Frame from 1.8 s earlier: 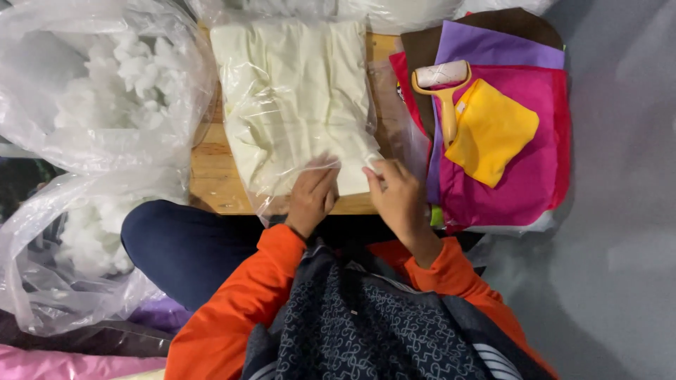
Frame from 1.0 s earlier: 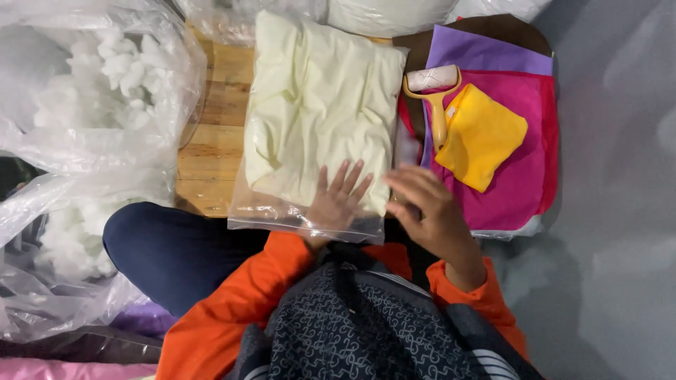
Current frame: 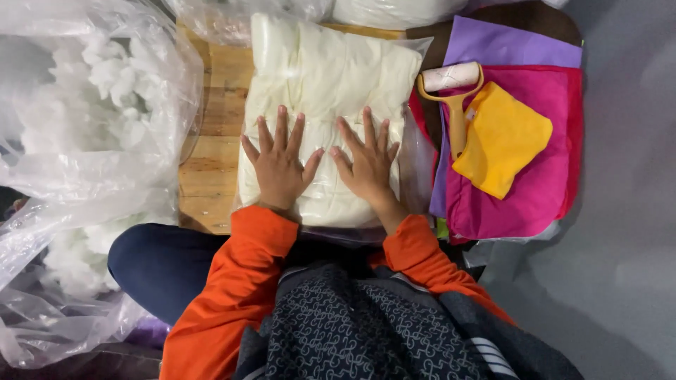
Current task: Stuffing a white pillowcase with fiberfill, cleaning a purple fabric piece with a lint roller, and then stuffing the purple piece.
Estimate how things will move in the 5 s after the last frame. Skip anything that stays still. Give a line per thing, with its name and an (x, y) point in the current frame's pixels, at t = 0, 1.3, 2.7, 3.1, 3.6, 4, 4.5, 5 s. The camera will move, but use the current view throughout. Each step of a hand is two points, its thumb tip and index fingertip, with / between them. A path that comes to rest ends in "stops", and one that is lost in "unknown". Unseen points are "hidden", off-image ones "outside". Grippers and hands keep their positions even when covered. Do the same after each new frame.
cream pillow in clear plastic bag: (327, 125) (307, 136) (306, 123) (305, 122) (302, 126) (305, 128) (307, 137) (315, 143)
left hand: (321, 150)/(302, 115) (373, 252)/(385, 193) (320, 153)/(307, 117) (321, 168)/(305, 137) (315, 177)/(301, 147) (311, 200)/(290, 165) (260, 216)/(220, 199) (294, 217)/(246, 194)
right hand: (333, 151)/(339, 121) (439, 144)/(451, 120) (331, 132)/(329, 98) (318, 158)/(315, 131) (328, 169)/(325, 140) (342, 199)/(344, 166) (376, 200)/(402, 170) (509, 135)/(555, 128)

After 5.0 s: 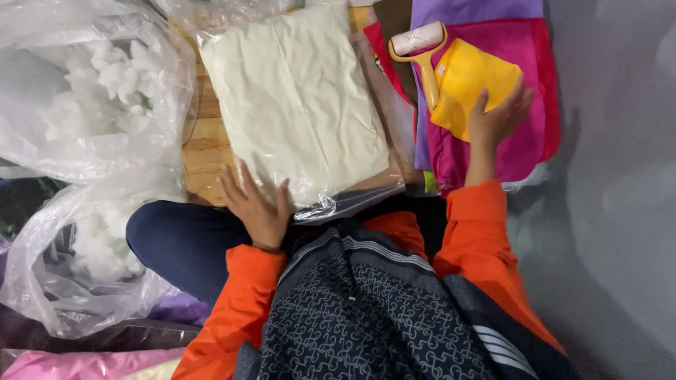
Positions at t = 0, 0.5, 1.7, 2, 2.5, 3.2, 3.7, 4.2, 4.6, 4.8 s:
cream pillow in clear plastic bag: (296, 108) (291, 112) (284, 97) (280, 102) (283, 97) (285, 95) (280, 121) (276, 112) (301, 116) (297, 106)
yellow cloth: (475, 89) (511, 70) (277, 155) (286, 41) (295, 131) (335, 153) (367, 162) (355, 223) (462, 121) (321, 141)
left hand: (286, 181)/(240, 160) (332, 199)/(279, 169) (295, 176)/(247, 167) (310, 177)/(245, 165) (306, 173)/(247, 163) (311, 171)/(247, 159) (271, 194)/(257, 175) (369, 179)/(379, 131) (330, 185)/(272, 143) (317, 180)/(262, 137)
right hand: (483, 91)/(523, 76) (504, 78)/(532, 59) (255, 165)/(237, 151) (263, 40)/(255, 18) (277, 128)/(260, 117) (322, 145)/(311, 132) (367, 147)/(368, 129) (345, 201)/(344, 190) (478, 115)/(484, 93) (321, 145)/(317, 111)

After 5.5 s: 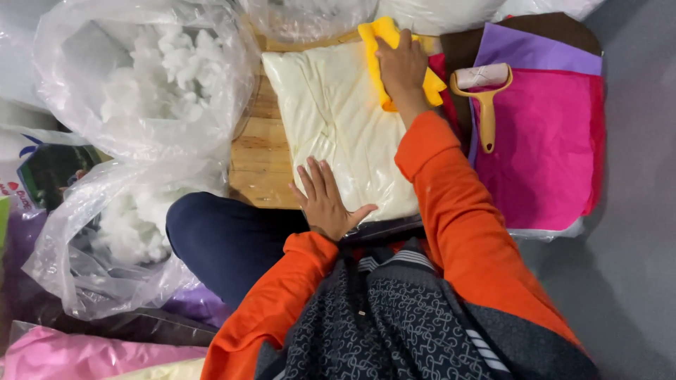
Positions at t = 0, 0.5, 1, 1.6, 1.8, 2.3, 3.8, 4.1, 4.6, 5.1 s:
cream pillow in clear plastic bag: (351, 129) (353, 123) (357, 131) (361, 134) (358, 156) outside hidden hidden hidden hidden
yellow cloth: (397, 65) (397, 134) (408, 181) (522, 154) (522, 154) (522, 154) (522, 154) (522, 154) (550, 142) (562, 138)
lint roller with yellow handle: (484, 96) (484, 96) (484, 96) (484, 96) (484, 96) (484, 96) (484, 96) (484, 96) (484, 96) (506, 90)
purple pillowcase: (528, 53) (528, 53) (528, 53) (528, 53) (528, 53) (528, 53) (528, 53) (528, 53) (473, 137) (466, 130)
magenta pillowcase: (536, 150) (536, 150) (536, 150) (536, 150) (536, 150) (536, 150) (536, 150) (536, 150) (536, 150) (564, 144)
left hand: (380, 207)/(322, 163) (375, 203)/(324, 162) (377, 205)/(325, 162) (317, 166)/(288, 160) (330, 191)/(302, 161) outside (187, 301)/(145, 297) (336, 226)/(325, 200) (472, 180)/(480, 168) (473, 155)/(470, 158)
right hand: (379, 51)/(377, 37) (382, 120)/(379, 108) (406, 169)/(398, 159) (447, 162)/(451, 144) (445, 163)/(447, 149) (285, 333)/(252, 275) (360, 228)/(349, 220) (473, 191)/(478, 179) (489, 143)/(533, 112) (489, 141)/(496, 128)

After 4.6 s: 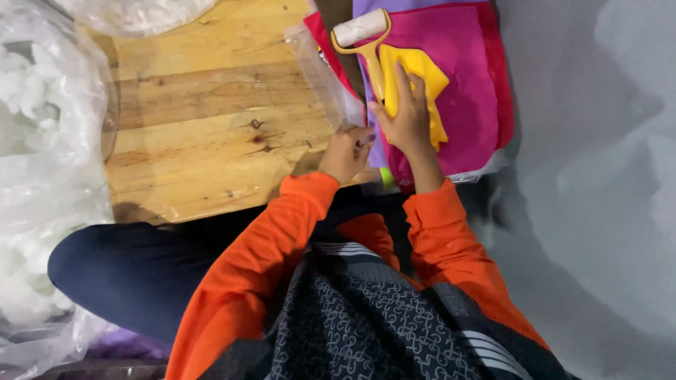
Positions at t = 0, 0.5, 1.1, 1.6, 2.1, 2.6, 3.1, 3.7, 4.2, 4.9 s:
yellow cloth: (416, 90) (421, 89) (452, 87) (432, 81) stops
lint roller with yellow handle: (365, 49) (380, 44) (437, 12) (408, 24) (392, 30) (392, 30) (392, 30) (393, 27) (394, 25) (336, 68)
purple pillowcase: (372, 100) (371, 92) (374, 54) (254, 119) (261, 117) (255, 124) (276, 190) (216, 63) (238, 121) (247, 120)
left hand: (371, 145)/(375, 131) (372, 119)/(371, 122) (345, 71)/(348, 80) (168, 178)/(141, 161) (190, 171)/(163, 144) (208, 196)/(195, 200) (166, 246)/(144, 198) (45, 186)/outside (231, 183)/(190, 151) (262, 126)/(241, 93)
right hand: (370, 104)/(398, 62) (379, 101)/(380, 86) (434, 69)/(433, 56) (393, 93)/(397, 69) (339, 159)/(340, 124) (332, 156)/(348, 126) (389, 190)/(381, 141) (379, 87)/(383, 52) (375, 76)/(377, 59) (363, 98)/(361, 67)

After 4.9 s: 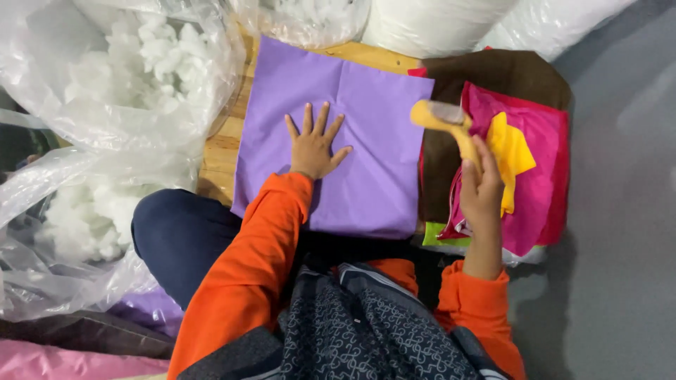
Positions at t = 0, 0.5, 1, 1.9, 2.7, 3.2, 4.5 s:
lint roller with yellow handle: (454, 129) (350, 132) (331, 75) (279, 47) (292, 102) (319, 167) (380, 188)
purple pillowcase: (333, 139) (328, 128) (326, 126) (320, 124) (324, 125) (325, 125) (313, 129)
left hand: (351, 150)/(343, 116) (315, 203)/(301, 157) (293, 159)/(279, 131) (206, 115)/(240, 115) (209, 120)/(240, 122) (207, 121)/(237, 122) (238, 128)/(238, 114)
right hand: (469, 161)/(475, 135) (360, 155)/(356, 136) (333, 90)/(331, 71) (287, 56)/(280, 42) (300, 116)/(292, 101) (330, 185)/(328, 173) (395, 208)/(391, 189)

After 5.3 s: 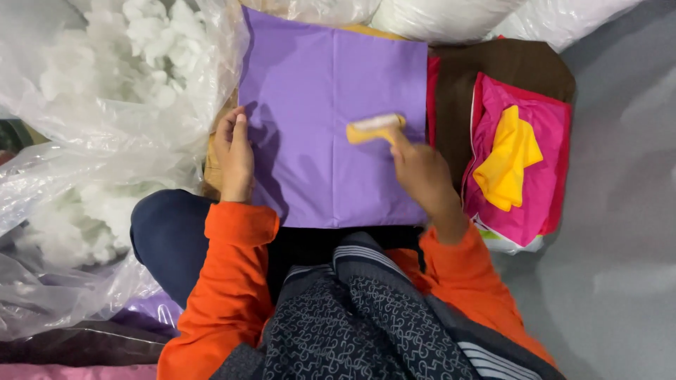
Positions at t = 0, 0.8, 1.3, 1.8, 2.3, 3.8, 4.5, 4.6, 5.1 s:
lint roller with yellow handle: (383, 133) (372, 38) (430, 214) (489, 143) (489, 144) (489, 144) (487, 137) (487, 143) (437, 147)
purple pillowcase: (334, 127) (336, 126) (335, 128) (346, 140) (345, 148) (335, 136) stops
left hand: (240, 116)/(242, 108) (240, 118)/(238, 111) (254, 126)/(244, 118) (281, 204)/(245, 171) (288, 238)/(296, 212) (320, 150)/(313, 115) (320, 156)/(313, 111) (318, 155)/(311, 111) (296, 174)/(290, 136)
right hand: (393, 151)/(390, 131) (384, 44)/(381, 34) (447, 230)/(438, 213) (480, 170)/(498, 153) (422, 206)/(434, 174) (373, 144)/(378, 134) (472, 149)/(491, 128) (476, 179)/(498, 157) (452, 183)/(461, 153)

